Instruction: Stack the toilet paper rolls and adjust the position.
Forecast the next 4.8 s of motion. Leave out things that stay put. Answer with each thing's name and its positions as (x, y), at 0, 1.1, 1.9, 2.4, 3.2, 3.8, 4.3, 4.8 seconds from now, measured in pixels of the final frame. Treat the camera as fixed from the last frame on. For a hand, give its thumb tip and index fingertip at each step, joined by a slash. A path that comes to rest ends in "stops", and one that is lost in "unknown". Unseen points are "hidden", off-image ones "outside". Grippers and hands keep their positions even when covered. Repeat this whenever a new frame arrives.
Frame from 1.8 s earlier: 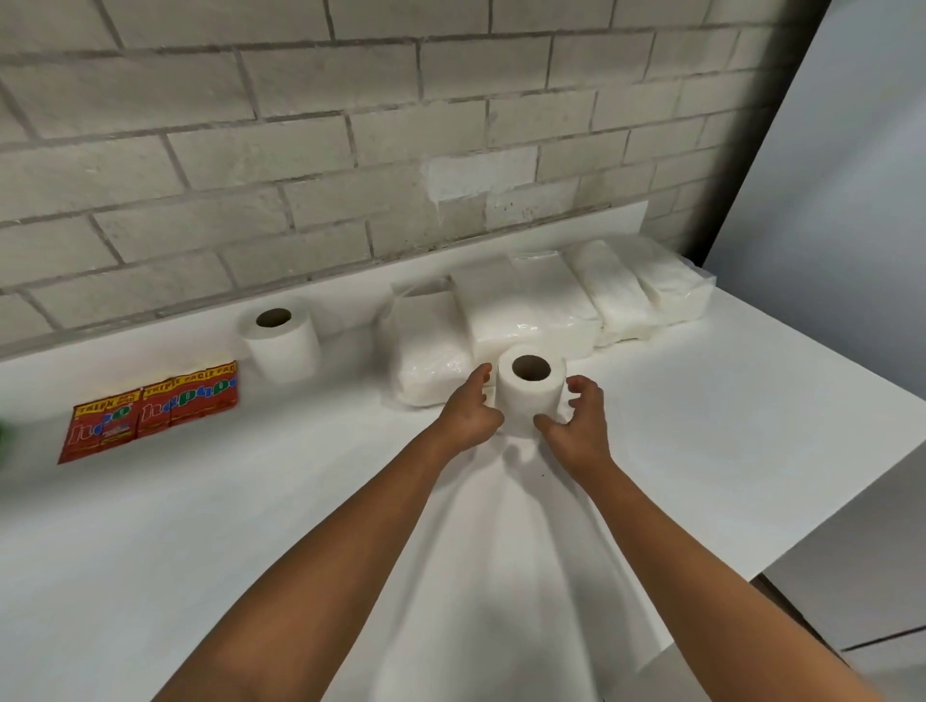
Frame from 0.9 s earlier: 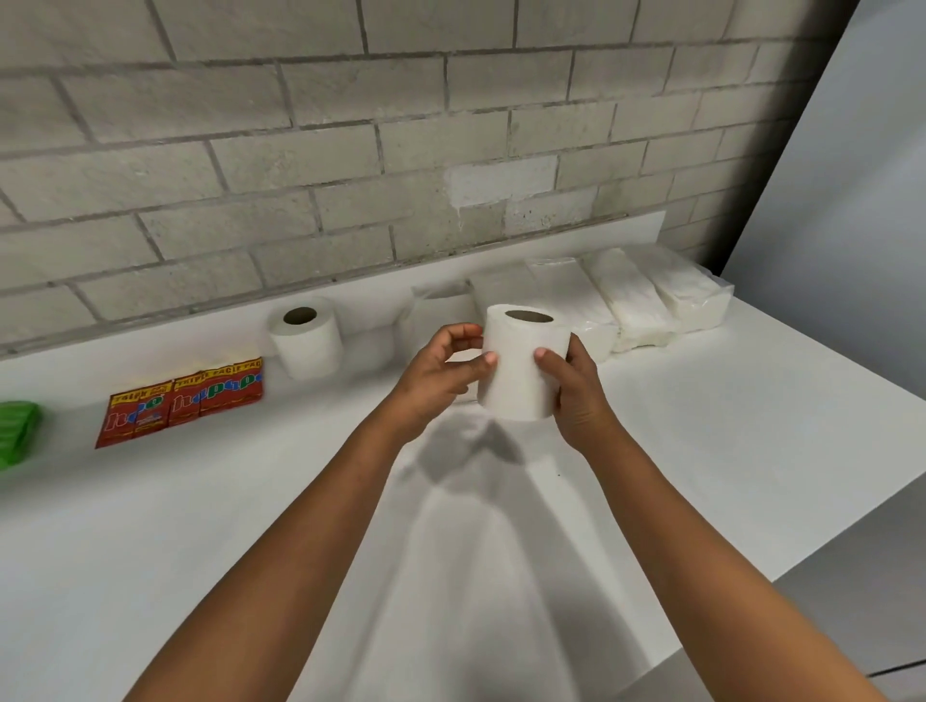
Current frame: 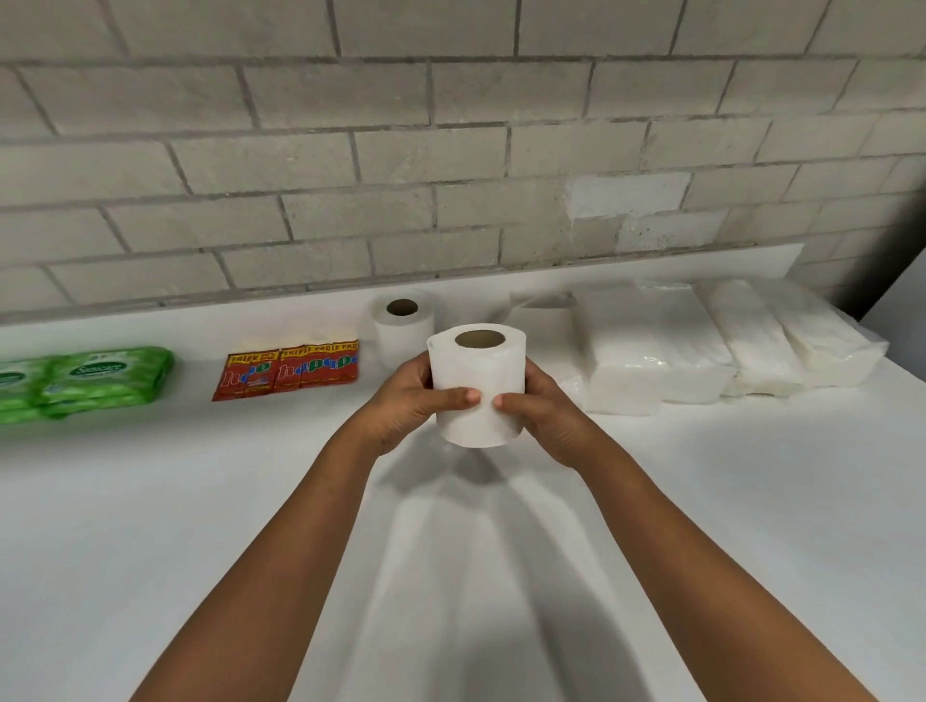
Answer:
white toilet paper roll: (477, 385) (395, 272) stops
left hand: (480, 399)/(476, 353) (388, 287)/(396, 256) (388, 295)/(396, 260) (388, 301)/(393, 252) (387, 311)/(391, 264) (383, 311)/(390, 264) (378, 313)/(379, 269) (376, 312)/(384, 269)
right hand: (488, 399)/(474, 357) (397, 294)/(410, 259) (395, 293)/(397, 257) (394, 294)/(392, 255) (395, 301)/(392, 261) (394, 301)/(394, 266) (399, 307)/(403, 259) (398, 306)/(403, 266)

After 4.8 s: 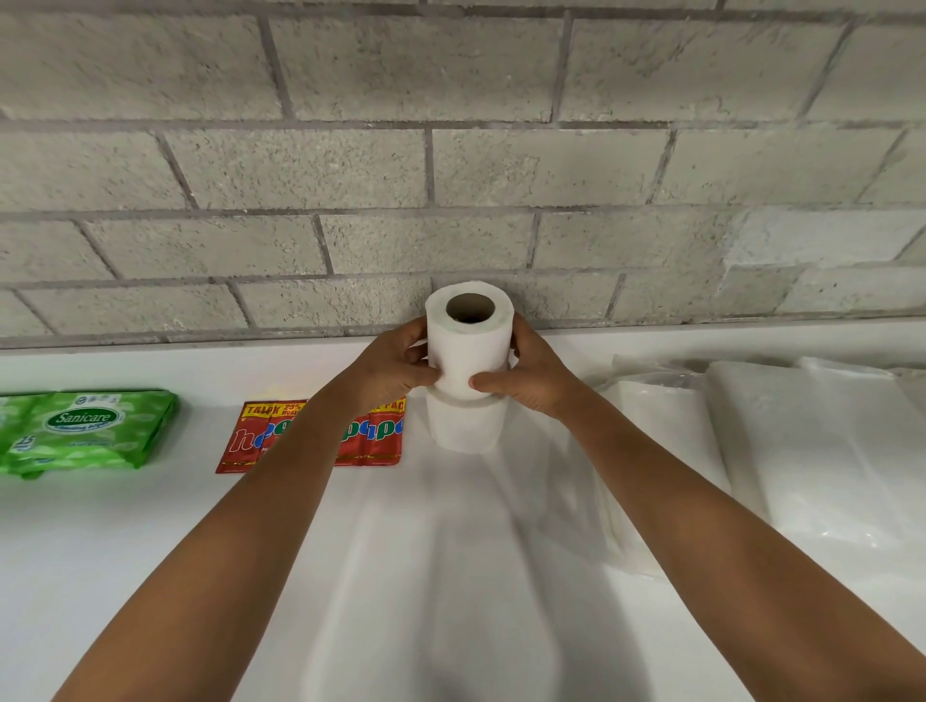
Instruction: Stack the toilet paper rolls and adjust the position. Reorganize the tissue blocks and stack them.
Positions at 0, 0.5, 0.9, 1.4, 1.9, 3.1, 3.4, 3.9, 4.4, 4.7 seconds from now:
tissue block in loose plastic bag: (666, 449) (666, 449) (666, 449) (666, 449) (666, 449) (641, 491) (651, 509) (780, 652) outside outside
left hand: (438, 382)/(453, 321) (421, 378)/(451, 322) (422, 369)/(421, 348) (500, 440)/(505, 420) (610, 487)/(588, 457) (613, 520)/(617, 518) (623, 587)/(618, 533) outside/(730, 587) outside outside
right hand: (471, 384)/(479, 316) (472, 380)/(485, 315) (492, 389)/(518, 332) (585, 461)/(593, 429) (699, 556)/(739, 533) (723, 577)/(705, 602) (744, 562)/(725, 546) outside/(836, 632) outside outside

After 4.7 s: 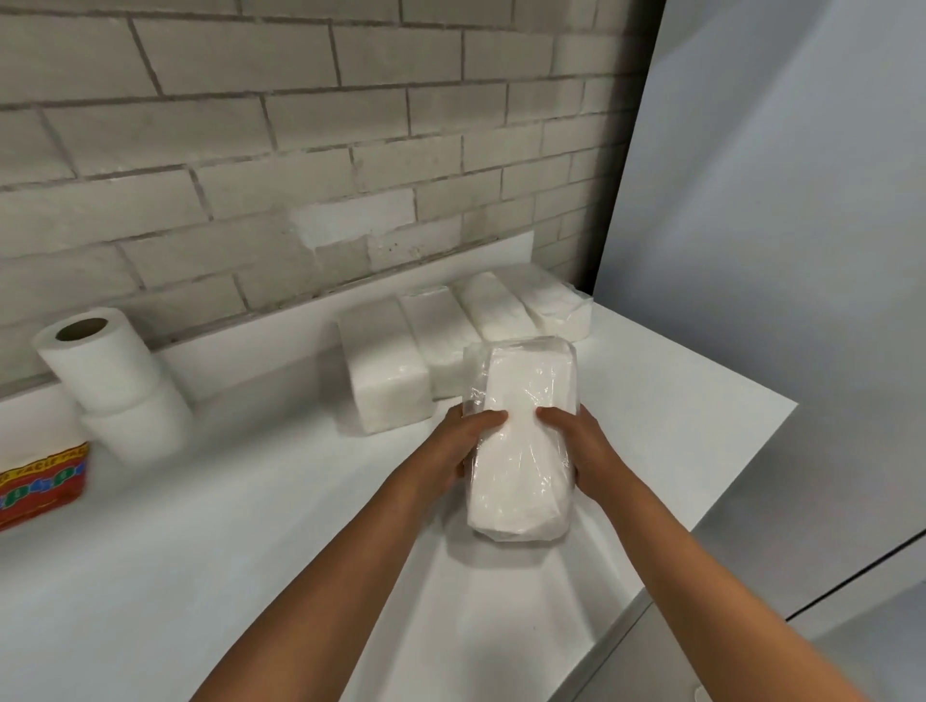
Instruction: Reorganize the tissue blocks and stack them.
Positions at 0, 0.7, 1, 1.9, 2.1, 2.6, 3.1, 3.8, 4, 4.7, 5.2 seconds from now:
tissue block in loose plastic bag: (522, 439) (574, 423) (573, 421) (586, 404) stops
wrapped white tissue block: (385, 365) (385, 365) (385, 365) (385, 365) (385, 359) (372, 365) (308, 400) (273, 396) (268, 389) stops
left hand: (512, 418)/(506, 409) (564, 407)/(553, 409) (564, 403)/(551, 408) (341, 362)/(333, 366) (361, 357)/(362, 378) (359, 374)/(357, 380) (293, 409)/(283, 412) (265, 401)/(240, 388) (262, 397)/(239, 382) (257, 368)/(218, 369) (403, 344)/(393, 344)
right hand: (536, 415)/(531, 395) (581, 393)/(582, 395) (579, 392)/(583, 394) (409, 369)/(421, 356) (404, 369)/(422, 358) (390, 381)/(403, 368) (335, 413)/(342, 386) (301, 404)/(299, 376) (293, 400)/(296, 372) (333, 363)/(340, 345) (462, 335)/(472, 320)

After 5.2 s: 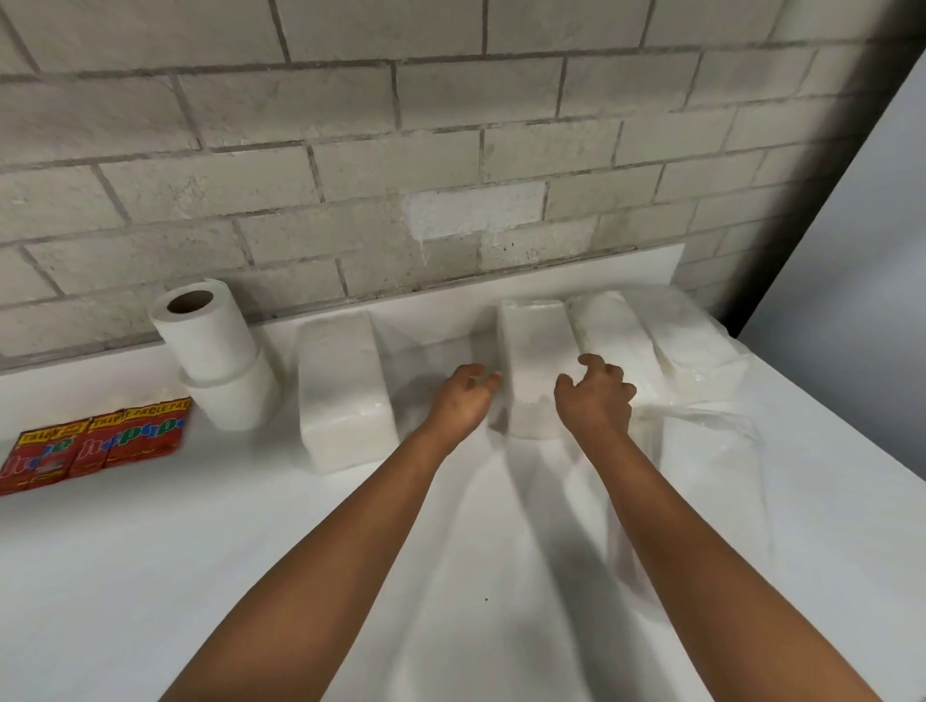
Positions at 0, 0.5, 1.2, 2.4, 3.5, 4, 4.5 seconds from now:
wrapped white tissue block: (538, 365) (544, 365) (530, 372) (452, 371) (451, 391) (424, 375) (425, 373)
left hand: (497, 375)/(485, 368) (523, 375)/(506, 386) (519, 390)/(523, 398) (435, 391)/(430, 383) (361, 381)/(308, 365) (361, 385)/(310, 364) (344, 433)/(288, 398)
right hand: (568, 378)/(585, 358) (562, 387)/(590, 378) (545, 398)/(579, 373) (475, 395)/(472, 370) (467, 411)/(490, 386) (438, 393)/(456, 373) (437, 438)/(461, 395)

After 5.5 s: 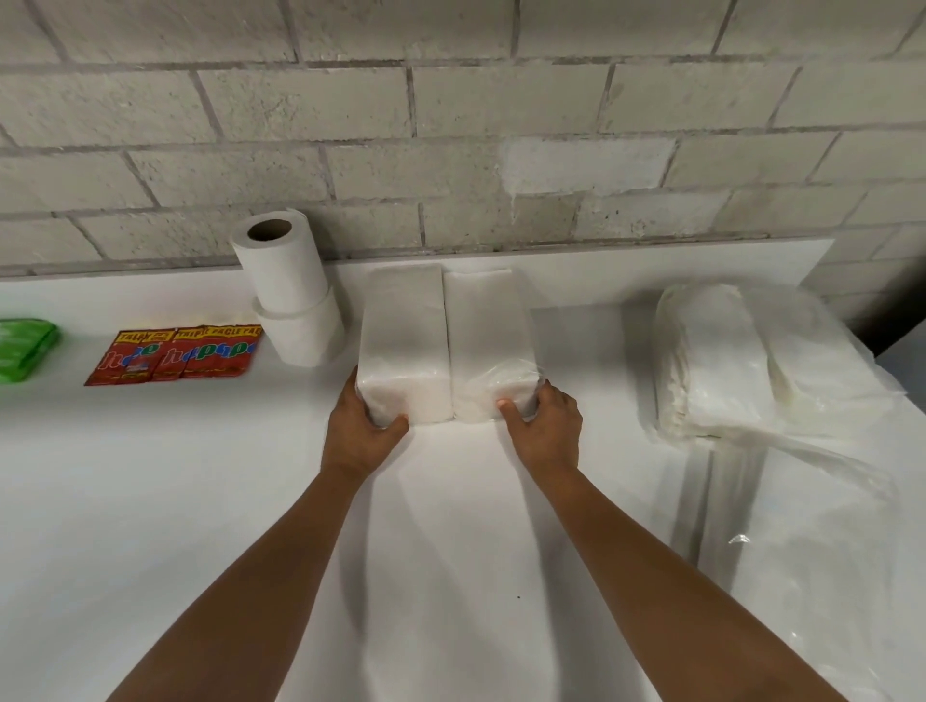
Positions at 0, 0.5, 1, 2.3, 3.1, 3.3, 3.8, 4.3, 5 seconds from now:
tissue block in clear wrap: (822, 358) (822, 358) (822, 358) (833, 362) outside (851, 275) (656, 291) (542, 367) (500, 339)
left hand: (406, 417)/(373, 374) (406, 389)/(395, 352) (604, 379)/(617, 354) (822, 389)/(809, 388) (885, 327)/(856, 298) (838, 303)/(797, 266) (634, 357)/(595, 290) (511, 339)/(499, 280) (446, 249)/(448, 255)
right hand: (504, 400)/(532, 382) (540, 386)/(582, 360) (678, 374)/(694, 348) (846, 398)/(838, 405) outside (917, 359)/(889, 318) (681, 352)/(679, 313) (568, 417)/(550, 381) (533, 391)/(516, 345)

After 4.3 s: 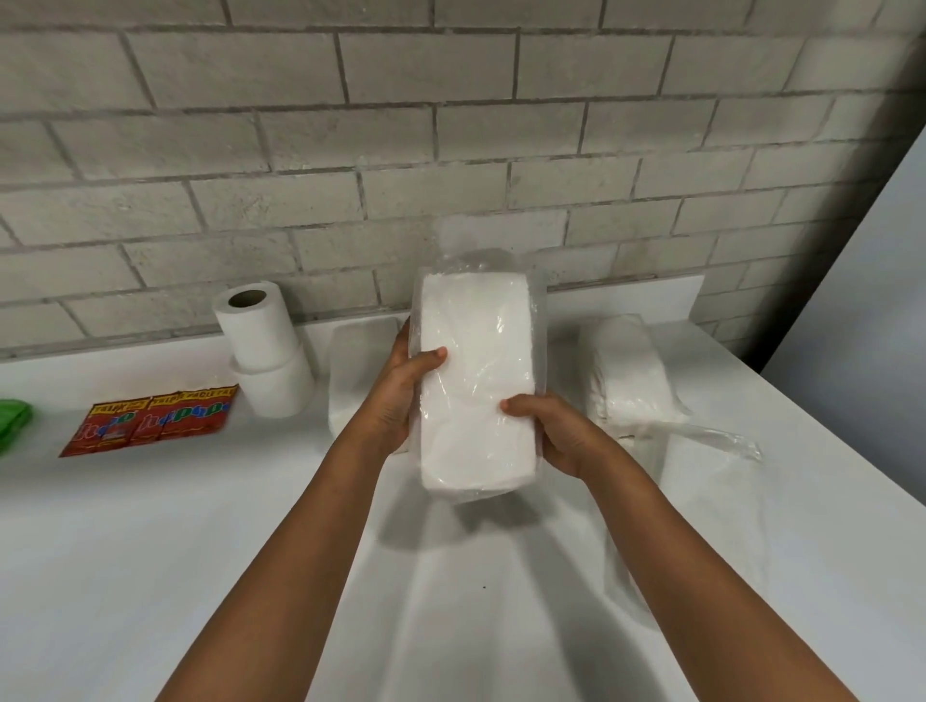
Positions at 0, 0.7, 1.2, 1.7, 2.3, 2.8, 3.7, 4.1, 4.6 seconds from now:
wrapped white tissue block: (357, 373) (357, 373) (357, 373) (357, 373) (357, 373) (357, 373) (368, 384) stops
wrapped white tissue block: (439, 378) (439, 378) (439, 378) (439, 378) (439, 378) (439, 378) (445, 420) stops
tissue block in clear wrap: (476, 379) (444, 365) (470, 344) (445, 341) (442, 342) stops
left hand: (448, 357)/(437, 318) (394, 298)/(398, 305) (452, 381)/(432, 341) (453, 392)/(394, 329) (416, 379)/(387, 322) (419, 395)/(398, 363) (353, 392)/(323, 381) (356, 396)/(331, 385) (370, 356)/(349, 327)
right hand: (498, 413)/(484, 390) (472, 399)/(457, 369) (486, 356)/(477, 364) (461, 341)/(463, 353) (480, 331)/(477, 332) (455, 404)/(465, 361) (464, 399)/(468, 374) (464, 399)/(466, 380) (484, 394)/(519, 361)

